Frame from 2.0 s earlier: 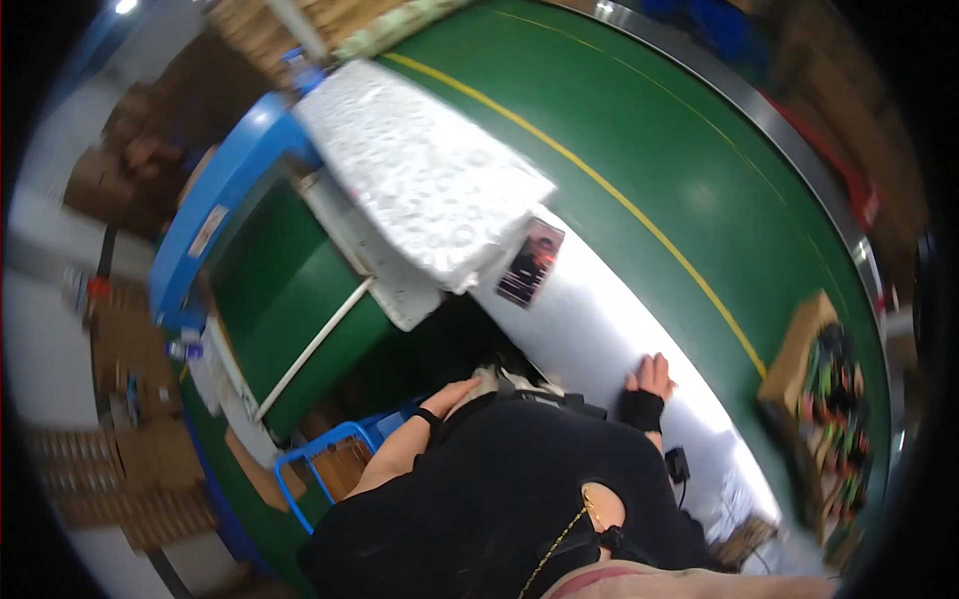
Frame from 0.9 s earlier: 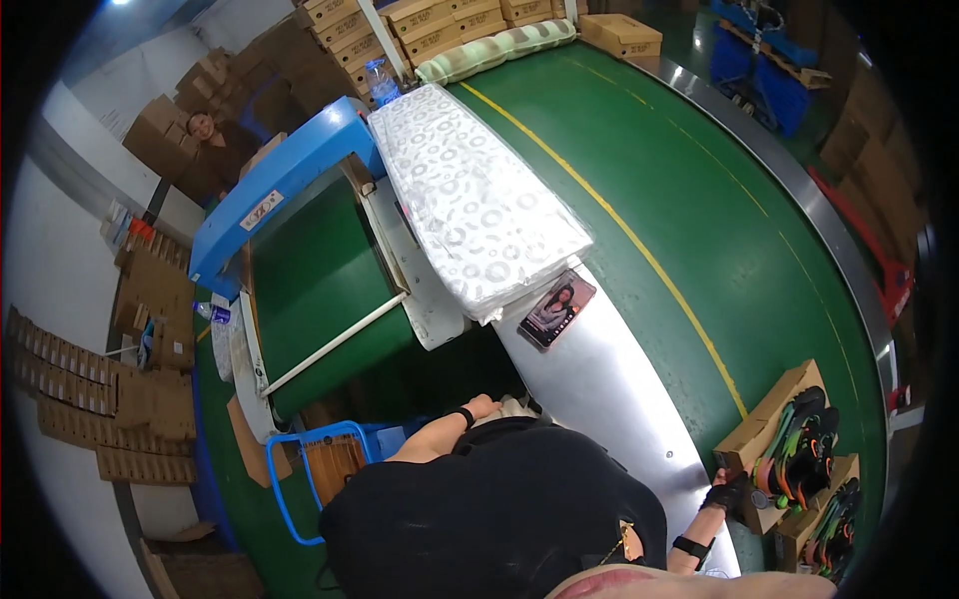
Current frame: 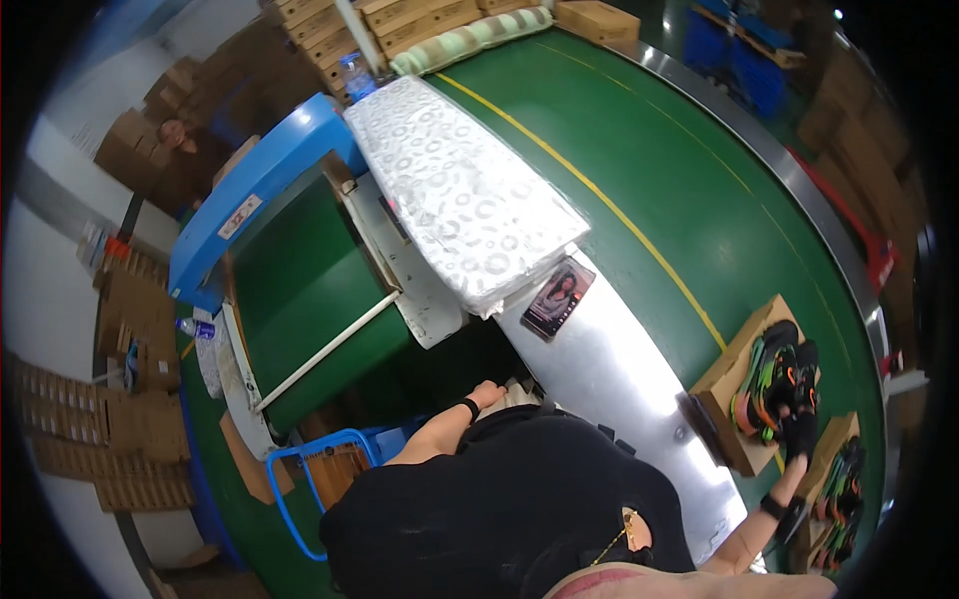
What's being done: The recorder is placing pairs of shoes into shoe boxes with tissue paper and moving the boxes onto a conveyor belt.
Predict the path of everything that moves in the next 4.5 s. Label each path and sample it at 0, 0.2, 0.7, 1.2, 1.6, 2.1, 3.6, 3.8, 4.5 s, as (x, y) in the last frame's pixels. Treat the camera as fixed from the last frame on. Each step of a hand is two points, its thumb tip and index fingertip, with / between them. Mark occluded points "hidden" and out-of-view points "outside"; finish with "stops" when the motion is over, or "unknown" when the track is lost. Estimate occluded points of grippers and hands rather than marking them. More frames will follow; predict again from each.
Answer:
brown 361 kids shoe box: (739, 392) (739, 392) (739, 392) (748, 369) (764, 373) (753, 361) (726, 312) (731, 320) (735, 319)
black and green sneaker: (799, 382) (800, 379) (665, 396) (646, 377) stops
black and green sneaker: (767, 382) (767, 372) (617, 418) (610, 405) stops
white patterned tissue paper sheet: (462, 192) (462, 192) (462, 192) (462, 192) (462, 192) (462, 192) (445, 168) stops
left hand: (506, 389)/(496, 394) (503, 385)/(495, 389) (674, 378)/(684, 355) (684, 389)/(693, 347) (699, 382)/(692, 376) (618, 273)/(623, 265) (509, 239)/(492, 218) unknown
right hand: (784, 406)/(796, 405) (770, 409)/(780, 403) (645, 437)/(654, 440) (701, 405)/(734, 389) (766, 475)/(769, 470) (723, 522)/(724, 524) (697, 345)/(693, 343) (692, 348)/(687, 340) (674, 344)/(668, 329)

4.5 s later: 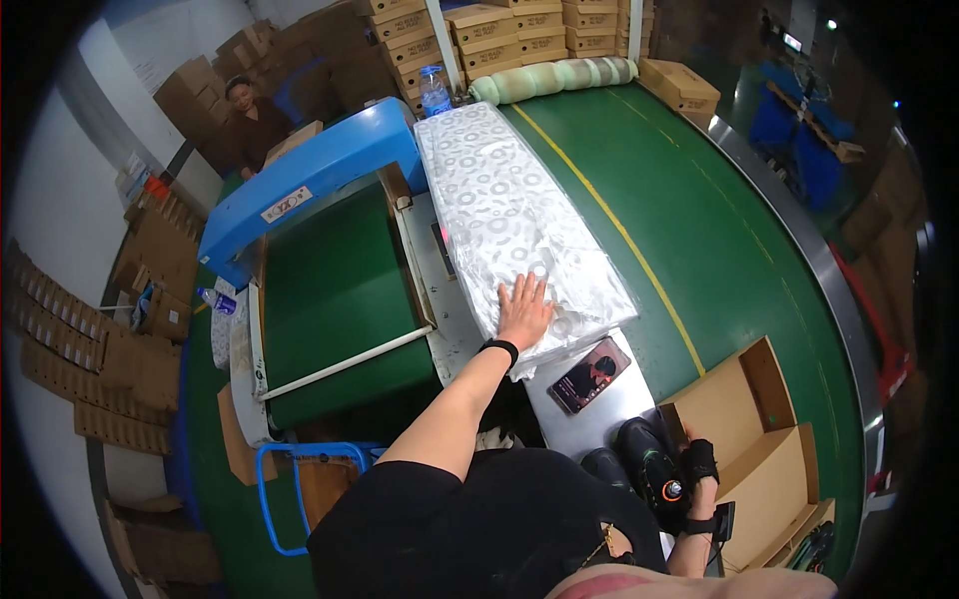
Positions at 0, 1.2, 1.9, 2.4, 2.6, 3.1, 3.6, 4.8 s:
brown 361 kids shoe box: (749, 442) (741, 434) (748, 441) (757, 490) stops
black and green sneaker: (607, 472) (607, 472) (607, 472) (607, 472) (607, 472) (607, 472) (607, 472) (699, 387)
white patterned tissue paper sheet: (517, 225) (523, 235) (527, 228) (602, 275) (661, 316) (738, 379) (771, 474) (779, 460)
left hand: (552, 305)/(542, 281) (544, 308)/(532, 286) (544, 290)/(539, 287) (646, 238)/(637, 246) (767, 333)/(758, 338) (743, 421)/(759, 384) (674, 333)/(660, 304) (729, 373)/(727, 367)
right hand: (686, 451)/(685, 434) (729, 435)/(752, 410) (684, 452)/(697, 426) (685, 459)/(710, 425) (680, 455)/(710, 418) (802, 492)/(789, 493) (783, 596)/outside (704, 388)/(716, 381)

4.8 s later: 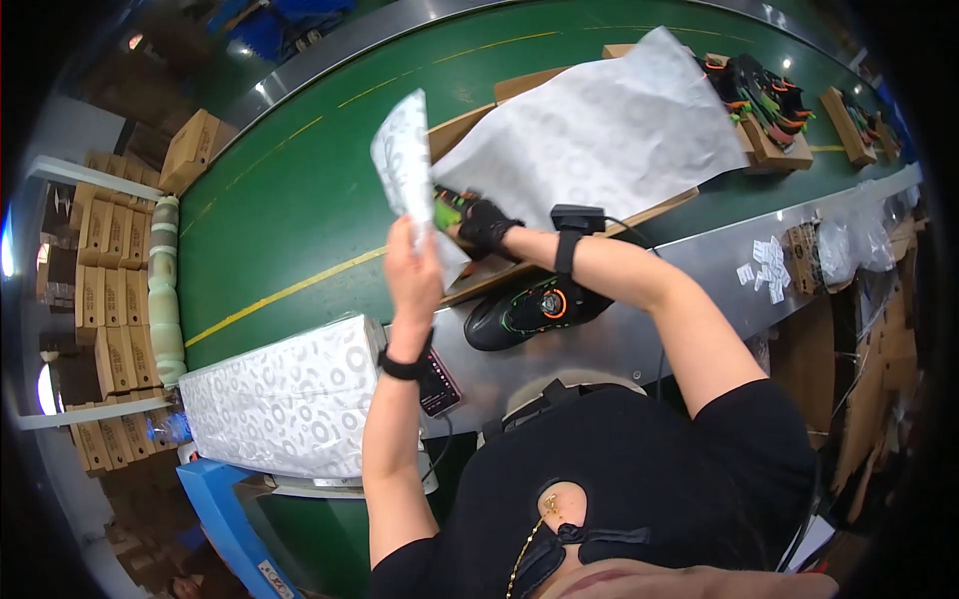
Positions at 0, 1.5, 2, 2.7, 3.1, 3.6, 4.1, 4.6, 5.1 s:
brown 361 kids shoe box: (547, 172) (547, 172) (469, 168) (423, 205) (304, 347) (305, 555) outside outside hidden
black and green sneaker: (536, 310) (412, 213) (454, 179) hidden hidden hidden hidden hidden hidden
black and green sneaker: hidden (666, 81) (666, 81) (666, 81) (666, 81) (666, 81) (666, 81) (665, 79) (594, 205)
black and green sneaker: hidden (647, 104) (647, 104) (647, 104) (647, 104) (647, 104) (647, 104) (626, 97) (586, 267)
white patterned tissue paper sheet: (562, 150) (516, 158) (487, 148) hidden hidden hidden hidden hidden hidden
left hand: (426, 231)/(420, 229) (396, 211)/(417, 209) (393, 221)/(411, 222) (383, 236)/(410, 226) (276, 391)/(297, 354) (319, 556)/(333, 532) (483, 347)/(430, 316) (487, 353)/(471, 335) (510, 292)/(496, 276)
right hand: (452, 238)/(450, 215) (552, 275)/(545, 267) (546, 225)/(551, 190) (521, 204)/(477, 187) (593, 198)/(574, 164) (600, 228)/(586, 204) (612, 241)/(600, 217) (659, 138)/(658, 106) (660, 287)/(663, 265)

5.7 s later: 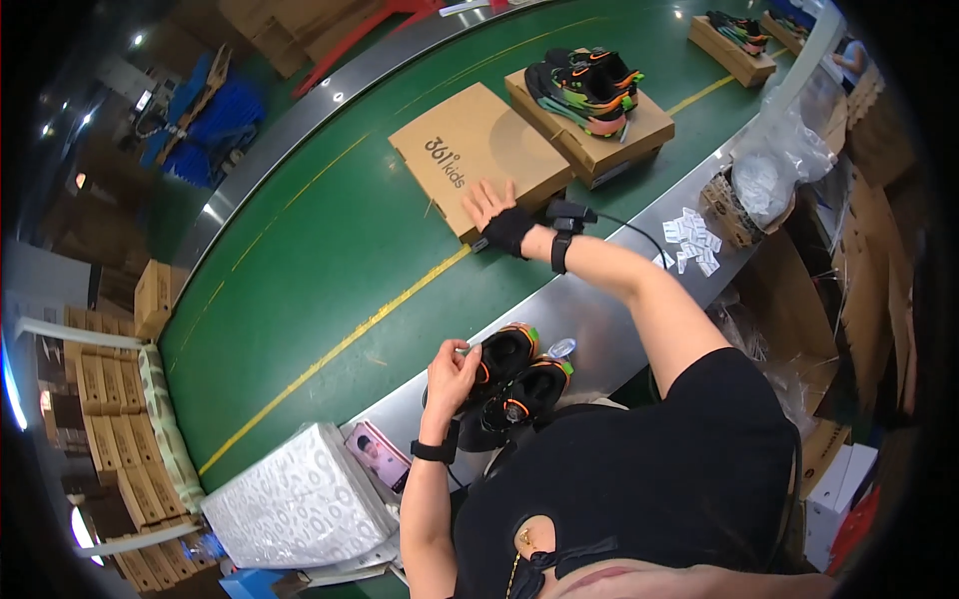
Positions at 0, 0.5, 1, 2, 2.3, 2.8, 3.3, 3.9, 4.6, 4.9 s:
brown 361 kids shoe box: (479, 157) (431, 230) (387, 275) (403, 259) (403, 259) (415, 245) (333, 338) stops
black and green sneaker: (514, 404) (514, 404) (514, 404) (514, 404) (514, 404) (514, 404) (514, 404) (514, 404) (504, 404) (364, 332)
white patterned tissue paper sheet: (292, 502) (292, 502) (292, 502) (300, 508) (300, 506) (298, 514) (274, 420) (384, 251) (413, 240) (388, 250)
small white desiccant packet: hidden hidden hidden hidden (436, 274) (387, 331) (387, 331) (387, 331) hidden hidden
left hand: (478, 349)/(467, 347) (442, 326)/(417, 301) (422, 369)/(401, 356) (334, 489)/(319, 493) (349, 492)/(323, 500) (262, 554)/(272, 557) (266, 343)/(260, 334) (330, 365)/(297, 367) (340, 376)/(341, 370) (312, 410)/(311, 404)
right hand: (477, 220)/(468, 204) (501, 293)/(493, 236) (502, 244)/(497, 231) (634, 251)/(633, 244) (458, 274)/(438, 247) (448, 306)/(441, 304) (332, 358)/(313, 323) (580, 88)/(595, 100) (550, 391)/(550, 386) (405, 350)/(419, 345)

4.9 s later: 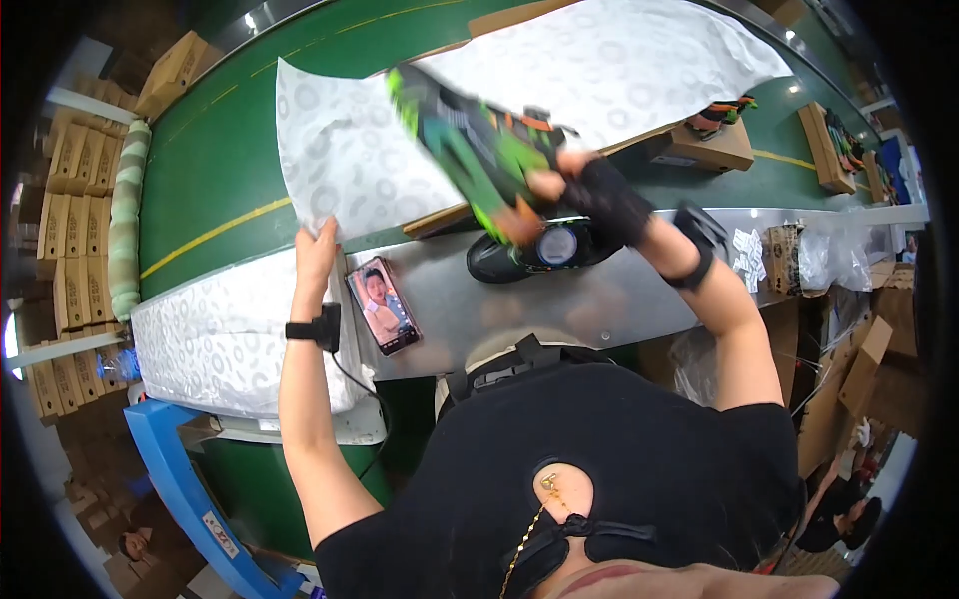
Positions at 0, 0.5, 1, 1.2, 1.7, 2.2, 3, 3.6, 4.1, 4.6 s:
brown 361 kids shoe box: (517, 165) (517, 165) (517, 165) (517, 165) (517, 165) (517, 165) (428, 123) (482, 120) (223, 409) (300, 526)
black and green sneaker: (539, 252) (539, 252) (546, 252) (543, 248) (455, 218) (416, 130) hidden hidden hidden hidden
black and green sneaker: (477, 150) (436, 207) hidden hidden hidden hidden hidden hidden hidden hidden
black and green sneaker: (725, 76) (725, 76) (725, 76) (725, 76) (725, 76) (725, 76) (725, 76) (725, 76) (677, 59) (659, 78)
black and green sneaker: (708, 90) (708, 90) (708, 90) (708, 90) (708, 90) (708, 90) (708, 90) (708, 90) (650, 80) (632, 107)
white patterned tissue paper sheet: (532, 93) (481, 94) (491, 124) (494, 104) (494, 104) (494, 104) hidden hidden hidden hidden
left hand: (334, 218)/(331, 213) (440, 146)/(433, 138) (463, 170)/(447, 145) (510, 225)/(485, 168) (472, 259)/(438, 223) (408, 115)/(425, 131) (386, 172)/(396, 189) (371, 179)/(401, 168) (247, 477)/(255, 437) (325, 395)/(328, 383)
right hand: (535, 188)/(535, 194) (441, 211)/(440, 203) (589, 273)/(579, 221) (572, 263)/(564, 201) (592, 139)/(595, 95) (541, 206)/(536, 195) (523, 167)/(495, 147) (532, 153)/(510, 125) (682, 79)/(685, 72) (692, 116)/(693, 107)

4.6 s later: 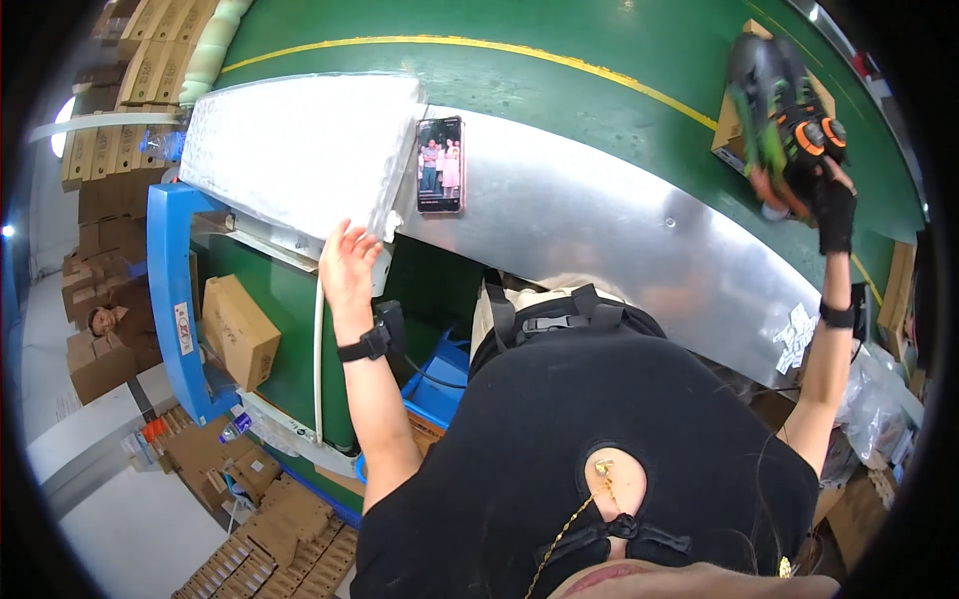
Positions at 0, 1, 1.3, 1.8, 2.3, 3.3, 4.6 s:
brown 361 kids shoe box: (749, 120) (760, 107) (738, 108) (723, 102) (708, 97) stops
black and green sneaker: (802, 112) (645, 209) stops
black and green sneaker: (764, 123) (644, 272) stops
white patterned tissue paper sheet: (300, 157) (300, 157) (300, 157) (300, 157) (297, 147) (433, 48) (718, 90)
small white desiccant packet: hidden hidden hidden hidden (817, 255) (612, 65) hidden
left hand: (343, 224)/(352, 216) (691, 199)/(672, 165) (670, 177)/(654, 150) (651, 186)/(647, 157) (346, 168)/(333, 162) outside (534, 45)/(557, 77)
right hand: (816, 165)/(820, 159) (753, 167)/(774, 127) (830, 226)/(836, 218) (786, 300)/(792, 298) (817, 244)/(827, 237) (553, 154)/(540, 57) (722, 301)/(731, 283)

